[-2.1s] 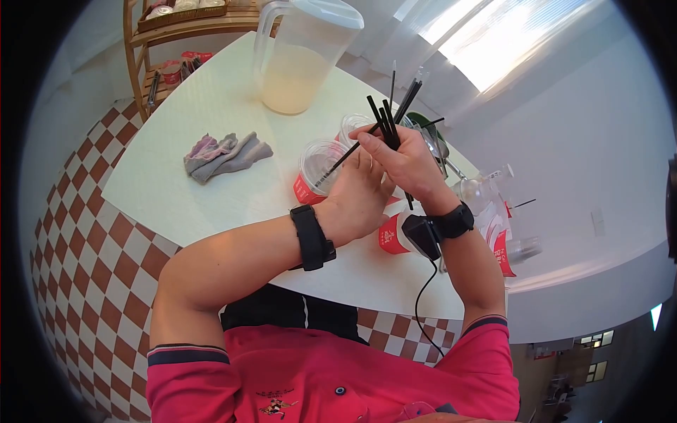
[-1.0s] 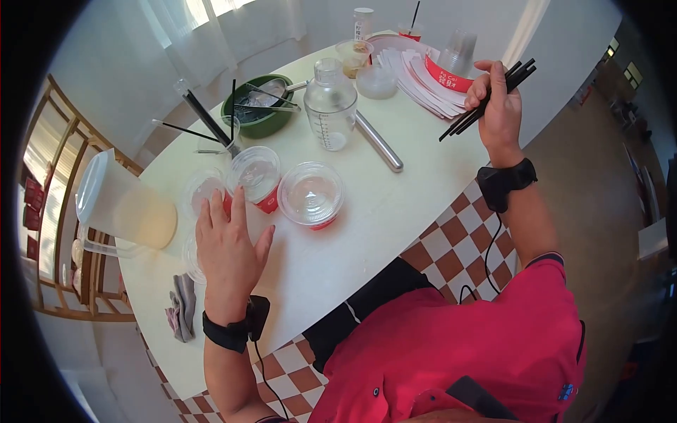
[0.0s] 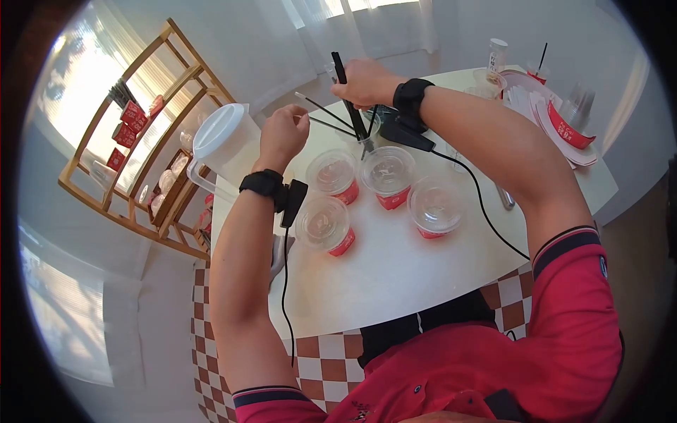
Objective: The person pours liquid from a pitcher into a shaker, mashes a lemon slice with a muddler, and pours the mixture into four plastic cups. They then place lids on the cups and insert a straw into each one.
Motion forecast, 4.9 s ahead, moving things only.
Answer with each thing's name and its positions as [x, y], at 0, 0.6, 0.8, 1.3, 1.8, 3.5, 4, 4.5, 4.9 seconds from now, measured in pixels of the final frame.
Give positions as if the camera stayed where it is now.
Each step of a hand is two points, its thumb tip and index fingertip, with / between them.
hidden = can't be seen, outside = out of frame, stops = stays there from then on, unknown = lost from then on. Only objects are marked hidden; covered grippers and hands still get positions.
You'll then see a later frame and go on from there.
bunch of black straws: [347, 97] [335, 118] [335, 118] [339, 118] [342, 115] [333, 119] stops
left hand: [305, 116]/[302, 112] [295, 103]/[293, 98] [291, 99]/[290, 96] [297, 83]/[287, 85] [333, 96]/[331, 91] [273, 397]/[259, 357] unknown
right hand: [335, 89]/[353, 99] [366, 81]/[368, 78] [381, 96]/[379, 93] [328, 99]/[330, 97] [344, 90]/[346, 84] [442, 224]/[433, 165] unknown

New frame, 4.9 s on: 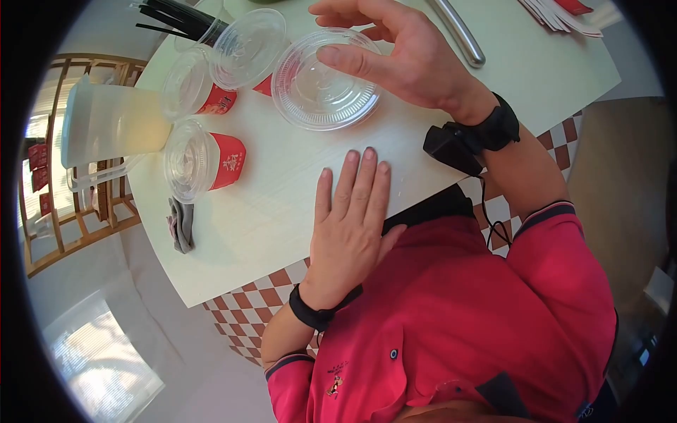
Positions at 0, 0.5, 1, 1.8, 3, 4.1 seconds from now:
clear plastic cup: [327, 84] [327, 84] [327, 84] [317, 98] [290, 148] [306, 147]
red paper cup sleeve: hidden hidden hidden [359, 105] outside outside
clear plastic lid: [326, 79] [326, 79] [326, 79] [296, 93] [284, 151] [287, 137]
left hand: [393, 229]/[387, 166] [379, 220]/[389, 178] [373, 125]/[346, 17] [334, 131]/[283, 10] [310, 180]/[272, 104] [325, 164]/[257, 86]
right hand: [323, 56]/[322, 8] [337, 45]/[320, 30] [351, 39]/[329, 23] [362, 159]/[298, 55] outside [319, 181]/[276, 105]

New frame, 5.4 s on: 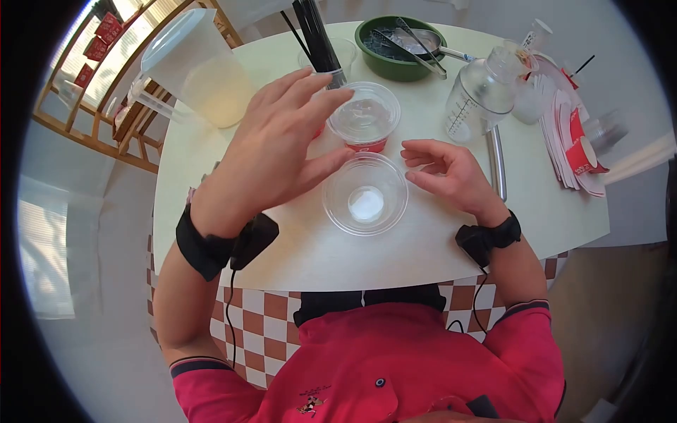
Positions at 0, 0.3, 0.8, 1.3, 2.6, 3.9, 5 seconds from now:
clear plastic cup: [365, 117] [374, 120] [387, 117] [395, 54] [373, 121] [403, 111] [399, 170]
red paper cup sleeve: [368, 145] [368, 145] [385, 139] [402, 125] [571, 130] [582, 157] [582, 157]
clear plastic lid: hidden [378, 107] [393, 109] [397, 28] [384, 104] [367, 68] [275, 159]
clear plastic lid: [364, 112] [376, 111] [385, 111] [382, 32] [386, 104] [374, 67] [284, 152]
left hand: [335, 151]/[342, 90] [376, 139]/[389, 84] [377, 136]/[409, 85] [374, 64]/[431, 7] [366, 131]/[394, 80] [365, 114]/[369, 45] [279, 189]/[269, 125]
right hand: [411, 184]/[404, 142] [379, 159]/[392, 112] [364, 152]/[383, 100] [397, 156]/[424, 94] [564, 137]/[576, 124] [387, 144]/[408, 94] [434, 193]/[394, 126]

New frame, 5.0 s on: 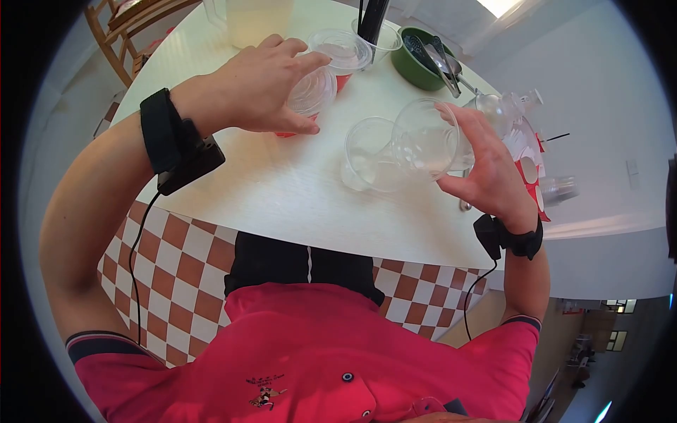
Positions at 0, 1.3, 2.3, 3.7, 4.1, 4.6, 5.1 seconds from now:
clear plastic cup: [434, 140] [415, 94] [411, 100] stops
clear plastic cup: [304, 100] [294, 103] [284, 103] [301, 108] [306, 107] [301, 134] [287, 150]
red paper cup sleeve: [290, 129] [279, 137] [290, 131] [506, 177] stops
clear plastic lid: [310, 89] [303, 96] [281, 97] [293, 91] [298, 95] [293, 120] [288, 141]
clear plastic lid: [310, 90] [303, 97] [281, 98] [294, 93] [299, 96] [294, 122] [290, 142]
clear plastic lid: [309, 93] [302, 98] [285, 98] [303, 97] [307, 98] [302, 124] [298, 145]
left hand: [297, 120]/[322, 57] [293, 123]/[317, 66] [282, 133]/[303, 64] [282, 122]/[324, 67] [291, 127]/[327, 71] [284, 156]/[323, 91] [282, 175]/[321, 104]
right hand: [445, 170]/[442, 106] [396, 120]/[420, 92] [277, 234]/[307, 132] [498, 175]/[521, 177] [502, 200]/[520, 192] [281, 268]/[298, 189] [247, 174]/[303, 110]

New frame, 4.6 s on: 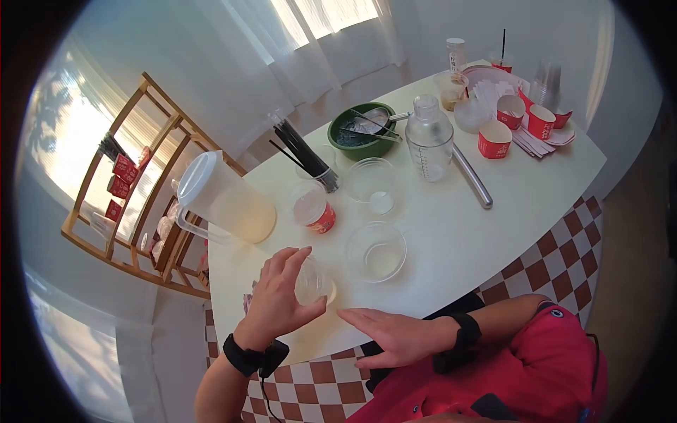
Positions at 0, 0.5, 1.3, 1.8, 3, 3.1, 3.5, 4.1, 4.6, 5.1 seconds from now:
clear plastic cup: [316, 284] [318, 297] [308, 298] [309, 297] [303, 274] [302, 274] [286, 299] [399, 215] [377, 232] [335, 211]
clear plastic cup: [313, 208] [313, 208] [313, 208] [313, 207] [272, 326] [275, 325] [279, 326] [290, 310] stops
clear plastic lid: [307, 280] [312, 294] [239, 274] [302, 199] [261, 326] [265, 326] [270, 324] [278, 320] stops
clear plastic lid: [308, 280] [313, 294] [241, 274] [304, 199] [263, 326] [266, 326] [271, 324] [279, 320] stops
clear plastic lid: [310, 281] [315, 295] [244, 275] [306, 200] [264, 326] [268, 327] [273, 324] [280, 320] stops
clear plastic lid: [308, 204] [308, 204] [308, 204] [309, 200] [267, 326] [271, 325] [278, 320] [288, 313] stops
left hand: [319, 301]/[307, 251] [325, 312]/[311, 261] [260, 289]/[240, 244] [312, 217]/[288, 176] [276, 342]/[256, 297] [282, 343]/[261, 299] [289, 336]/[270, 298] stops
right hand: [361, 362]/[343, 312] [312, 321]/[313, 264] [312, 324]/[302, 270] [315, 322]/[305, 267] [305, 302]/[307, 245] [303, 302]/[306, 246] [300, 338]/[280, 258] [423, 233]/[375, 188] [407, 228]/[337, 217] [359, 239]/[320, 196]

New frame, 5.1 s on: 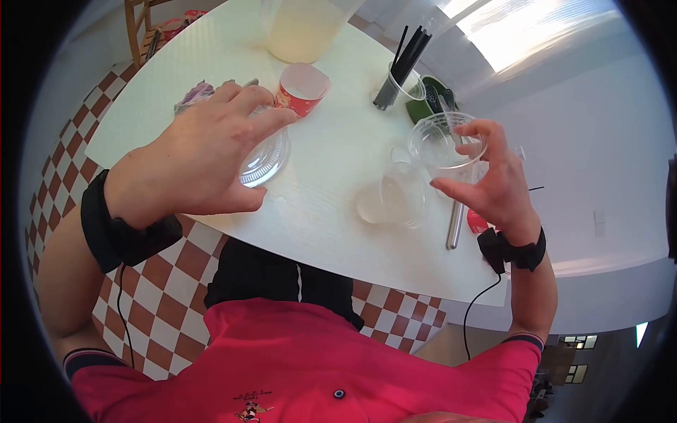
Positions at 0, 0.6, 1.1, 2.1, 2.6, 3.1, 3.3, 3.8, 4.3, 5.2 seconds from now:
clear plastic cup: [449, 146] [376, 101] [371, 111] [383, 116] [383, 116] [383, 116] [383, 116] [383, 116] [383, 116] hidden
clear plastic cup: [261, 157] [263, 153] [273, 144] [329, 158] [315, 150] [437, 214] [474, 202] [442, 188] [431, 183] [339, 113]
clear plastic lid: [260, 154] [262, 151] [269, 143] [318, 140] [321, 110] [262, 89] [279, 125] [279, 131] [282, 136] [237, 89]
clear plastic lid: [261, 155] [263, 152] [270, 144] [320, 143] [322, 112] [263, 91] [280, 127] [279, 133] [283, 137] [237, 90]
clear plastic lid: [262, 157] [264, 153] [271, 146] [322, 147] [322, 114] [264, 94] [281, 129] [280, 134] [283, 138] [238, 91]
clear plastic lid: [263, 158] [264, 153] [275, 145] [347, 155] [351, 123] [287, 99] [297, 134] [289, 136] [288, 138] [235, 92]
left hand: [245, 183]/[284, 115] [247, 184]/[285, 116] [259, 174]/[298, 108] [317, 185]/[348, 109] [337, 140]/[346, 76] [280, 112]/[293, 56] [304, 135]/[303, 87] [283, 116]/[312, 106] [280, 119]/[315, 107] [212, 58]/[268, 46]
right hand: [437, 182]/[465, 128] [366, 116]/[396, 98] [377, 136]/[389, 108] [268, 194]/[324, 110] [280, 180]/[331, 121] [385, 268]/[450, 154] [442, 243]/[484, 161] [454, 211]/[449, 153] [448, 202]/[434, 133] [334, 159]/[372, 102]

